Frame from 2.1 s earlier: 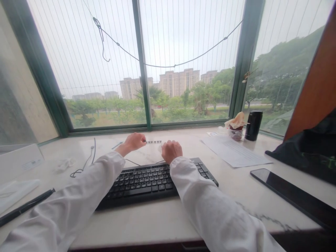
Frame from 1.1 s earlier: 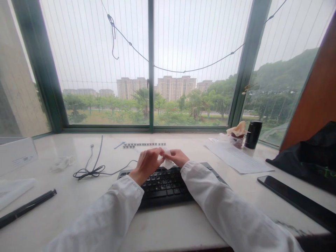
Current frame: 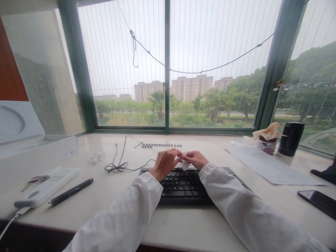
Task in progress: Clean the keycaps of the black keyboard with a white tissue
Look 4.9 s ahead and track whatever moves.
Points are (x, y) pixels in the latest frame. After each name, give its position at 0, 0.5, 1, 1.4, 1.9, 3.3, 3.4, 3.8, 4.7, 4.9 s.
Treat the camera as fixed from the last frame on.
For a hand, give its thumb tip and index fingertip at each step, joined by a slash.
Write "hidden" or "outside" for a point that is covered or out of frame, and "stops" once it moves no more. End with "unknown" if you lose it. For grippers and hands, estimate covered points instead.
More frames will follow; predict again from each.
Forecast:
white tissue: (185, 162) (186, 162) (183, 157) (184, 155) (183, 155) (182, 160) (183, 160) (184, 161) (182, 157) (180, 161)
left hand: (181, 159)/(181, 157) (184, 158)/(183, 157) (181, 153)/(180, 150) (183, 153)/(183, 150) (182, 154)/(183, 150) (181, 153)/(180, 151) (182, 153)/(180, 152) (182, 153)/(181, 152) (179, 154)/(180, 151) (180, 155)/(181, 151)
right hand: (179, 156)/(184, 162) (180, 155)/(184, 162) (189, 143)/(180, 153) (188, 146)/(179, 149) (182, 150)/(179, 151) (182, 149)/(180, 150) (183, 149)/(180, 150) (183, 149)/(183, 152) (181, 151)/(178, 152) (181, 151)/(178, 155)

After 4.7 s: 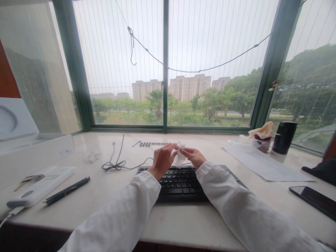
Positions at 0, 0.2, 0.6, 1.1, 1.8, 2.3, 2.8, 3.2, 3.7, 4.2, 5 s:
white tissue: (180, 155) (178, 159) (178, 161) (180, 160) (178, 161) (177, 160) (178, 156) (179, 157) (179, 162) (186, 153) (198, 156)
black keycap: hidden hidden hidden (178, 152) (178, 153) (178, 153) (179, 150) (177, 149) (176, 149) (175, 148) (158, 171)
left hand: (177, 152)/(178, 150) (178, 153)/(179, 150) (179, 155)/(178, 151) (179, 154)/(178, 151) (181, 155)/(179, 149) (180, 155)/(180, 149) (179, 153)/(181, 149) (181, 153)/(178, 152) (180, 155)/(178, 153) (176, 151)/(175, 147) (156, 173)/(158, 169)
right hand: (179, 149)/(176, 150) (179, 149)/(176, 153) (178, 152)/(177, 156) (180, 150)/(180, 153) (177, 153)/(177, 158) (178, 151)/(176, 155) (180, 148)/(177, 152) (179, 150)/(176, 152) (179, 151)/(177, 153) (186, 145)/(187, 149) (172, 161)/(172, 162)

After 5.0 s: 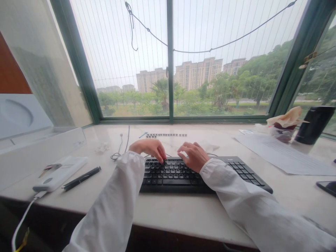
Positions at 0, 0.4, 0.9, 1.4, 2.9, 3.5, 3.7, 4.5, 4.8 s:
right hand: (179, 153)/(179, 153) (174, 158)/(176, 161) (172, 162)/(169, 162) (169, 165)/(165, 166) (170, 163)/(167, 165) (166, 163)/(166, 166) (165, 161)/(165, 164) stops

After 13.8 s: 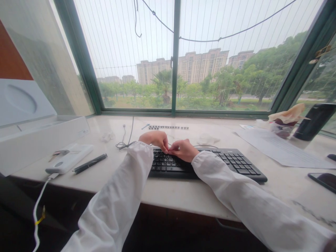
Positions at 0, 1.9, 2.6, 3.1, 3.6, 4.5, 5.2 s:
white tissue: (208, 139) (208, 139) (215, 143) (209, 142) (206, 139) (198, 138) (183, 141)
left hand: (166, 155)/(167, 151) (152, 135)/(149, 133) (149, 134)/(149, 133) (157, 129)/(156, 130) (159, 129)/(158, 127) (181, 137)/(182, 135) (185, 139)/(185, 137)
right hand: (168, 153)/(169, 153) (213, 130)/(220, 133) (209, 136)/(214, 137) (203, 137)/(203, 136) (199, 138)/(199, 138) (195, 133)/(195, 135) (184, 136)/(186, 136)

